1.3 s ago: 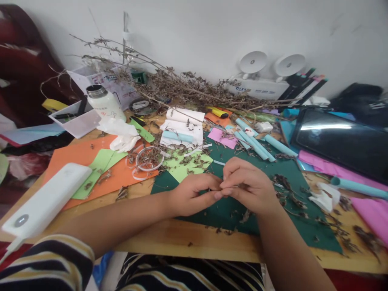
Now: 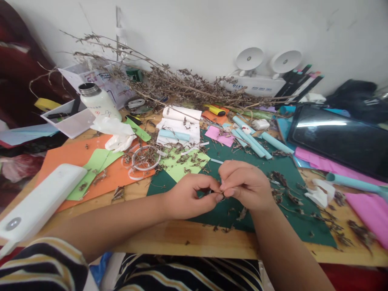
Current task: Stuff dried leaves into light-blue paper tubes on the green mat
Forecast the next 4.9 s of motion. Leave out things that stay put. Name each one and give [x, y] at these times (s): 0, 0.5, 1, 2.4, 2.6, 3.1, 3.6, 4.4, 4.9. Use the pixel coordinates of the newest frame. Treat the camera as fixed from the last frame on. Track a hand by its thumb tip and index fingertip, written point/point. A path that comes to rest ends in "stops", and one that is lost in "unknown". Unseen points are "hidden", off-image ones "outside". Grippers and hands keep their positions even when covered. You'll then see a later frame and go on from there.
light-blue paper tube: [204, 192] [204, 193] hidden [209, 204] [205, 202] hidden hidden [210, 192] [213, 200]
small dried stem: [219, 192] [288, 176] [96, 117] hidden hidden hidden hidden hidden hidden
long dried leaf: [242, 213] [242, 213] [242, 213] [242, 213] [242, 213] [253, 212] [262, 201] [253, 198] [242, 212]
left hand: [222, 196]/[219, 201] [222, 201]/[224, 205] [224, 205]/[226, 209] [220, 194]/[221, 191] [216, 190]/[226, 192] [218, 185]/[230, 173] [224, 194]/[231, 195] [223, 198]/[232, 197] [211, 200]/[224, 201]
right hand: [226, 194]/[224, 194] [314, 153]/[306, 166] [105, 122]/[103, 122] [274, 199]/[273, 196] [259, 198]/[261, 205] [259, 198]/[259, 199] [275, 197]/[274, 196] [263, 195]/[264, 194] [257, 197]/[254, 187]

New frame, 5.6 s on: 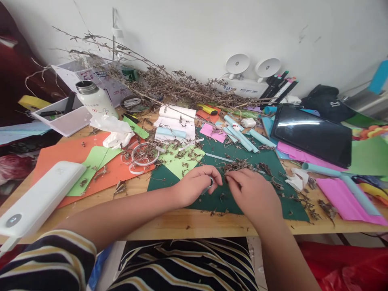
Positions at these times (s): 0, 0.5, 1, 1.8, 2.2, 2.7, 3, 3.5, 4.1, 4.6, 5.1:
light-blue paper tube: [209, 184] [211, 188] [207, 188] [207, 188] [204, 189] [206, 188] [201, 170] hidden hidden [194, 195] [196, 188]
long dried leaf: [234, 183] [234, 177] [229, 179] [226, 180] [215, 184] [226, 180] [256, 168] [213, 192] [210, 188] [208, 189] [207, 179]
left hand: [211, 183]/[220, 185] [218, 176]/[224, 172] [200, 171]/[225, 176] [201, 170]/[226, 181] [201, 171]/[226, 179] [206, 171]/[227, 175] [214, 169]/[221, 161] [232, 186]/[226, 194] [228, 175]/[217, 188] [222, 174]/[216, 186] [213, 163]/[213, 174]
right hand: [230, 178]/[227, 179] [246, 171]/[244, 170] [252, 175]/[254, 172] [245, 180]/[243, 178] [227, 182]/[223, 185] [243, 178]/[240, 175] [279, 158]/[276, 160] [226, 177]/[221, 183] [229, 159]/[227, 165] [245, 130]/[245, 133] [228, 158]/[227, 150]

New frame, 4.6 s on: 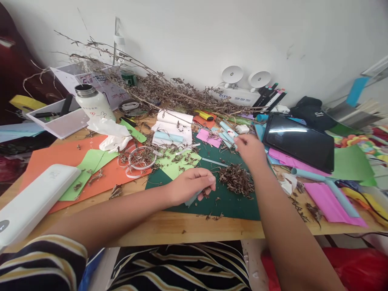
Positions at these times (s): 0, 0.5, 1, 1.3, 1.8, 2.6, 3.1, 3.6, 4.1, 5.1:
light-blue paper tube: [192, 200] [193, 193] [191, 194] [192, 196] [199, 195] [198, 197] [197, 200] [200, 199] [205, 204] [205, 204]
long dried leaf: [205, 194] [204, 184] [203, 180] [203, 184] [202, 190] hidden hidden hidden hidden hidden
left hand: [218, 179]/[213, 191] [210, 168]/[210, 179] [208, 168]/[218, 164] [207, 166]/[215, 159] [200, 172]/[214, 161] [196, 174]/[219, 167] [194, 175]/[212, 163] [213, 222]/[218, 177] [212, 208]/[220, 183] [208, 213]/[222, 193]
right hand: [240, 137]/[239, 140] [223, 163]/[223, 156] [206, 181]/[207, 176] [206, 182]/[204, 179] [210, 185]/[209, 184] [212, 203]/[203, 197] [202, 211]/[205, 208] [210, 210]/[204, 204] [217, 220]/[204, 206] [216, 208]/[220, 216]

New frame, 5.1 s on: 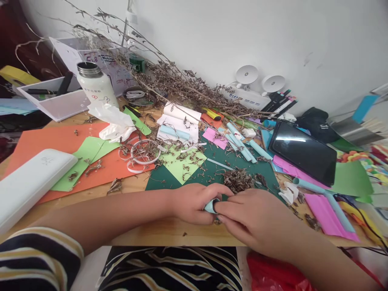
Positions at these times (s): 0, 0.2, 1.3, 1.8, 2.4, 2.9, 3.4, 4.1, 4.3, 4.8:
light-blue paper tube: [212, 207] [213, 213] [210, 192] [209, 201] [210, 196] [209, 196] [209, 195] [210, 196] [211, 196] [212, 202]
small dried leaf sprig: hidden hidden hidden hidden [251, 169] [205, 198] [214, 199] [213, 194] hidden hidden
left hand: [214, 217]/[231, 197] [214, 222]/[232, 202] [215, 207]/[223, 196] [224, 213]/[215, 205] [223, 208]/[216, 199] [222, 204]/[216, 196] [220, 204]/[217, 197] [220, 206]/[220, 196] [221, 205]/[221, 197] [222, 215]/[225, 201]
right hand: [225, 213]/[228, 221] [225, 222]/[232, 233] [255, 189]/[241, 182] [252, 182]/[248, 176] [256, 170]/[258, 167] [220, 196]/[211, 190] [220, 193]/[215, 193] [218, 193]/[220, 194] [218, 192]/[219, 195] [206, 216]/[214, 215]

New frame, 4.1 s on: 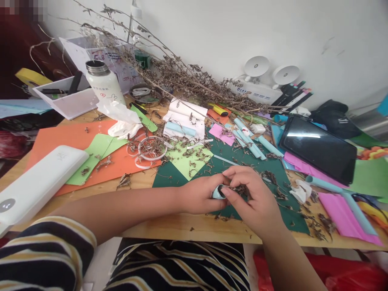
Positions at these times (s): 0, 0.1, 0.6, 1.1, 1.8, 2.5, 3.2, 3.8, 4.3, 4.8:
light-blue paper tube: [218, 192] [219, 192] [220, 199] [223, 201] [221, 198] [219, 191] stops
left hand: [229, 203]/[229, 193] [230, 202]/[230, 194] [231, 212]/[234, 198] [232, 218]/[233, 202] [228, 211]/[227, 199] [230, 203]/[226, 196] [231, 203]/[226, 196] [229, 203]/[224, 197] stops
right hand: [227, 189]/[230, 190] [227, 189]/[228, 192] [215, 212]/[223, 211] [235, 208]/[233, 217] [236, 206]/[237, 214] [265, 184]/[249, 185] [251, 194]/[249, 185] [244, 193]/[244, 187] [256, 176]/[264, 169] [257, 170]/[260, 164]

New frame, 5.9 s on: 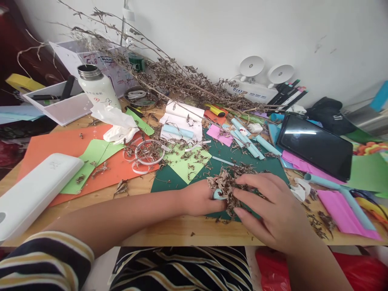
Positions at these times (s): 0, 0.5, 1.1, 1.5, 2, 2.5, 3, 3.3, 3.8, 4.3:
clump of dried leaves: [227, 186] [227, 194] [224, 188] [225, 191] [222, 190] [223, 188] [215, 190] [216, 192] [217, 192] [216, 189]
left hand: [228, 205]/[236, 207] [227, 207]/[229, 206] [229, 205]/[239, 203] [227, 205]/[233, 203] [228, 205]/[232, 205] [229, 204]/[238, 201] [225, 204]/[238, 197] [224, 208]/[231, 198] [226, 208]/[231, 206] [224, 205]/[229, 199]
right hand: [239, 205]/[231, 194] [235, 196]/[230, 192] [233, 207]/[226, 195] [243, 201]/[226, 197] [239, 196]/[232, 197] [232, 202]/[226, 199] [229, 191]/[229, 181] [231, 195]/[225, 188] [233, 203]/[227, 203] [230, 193]/[230, 173]

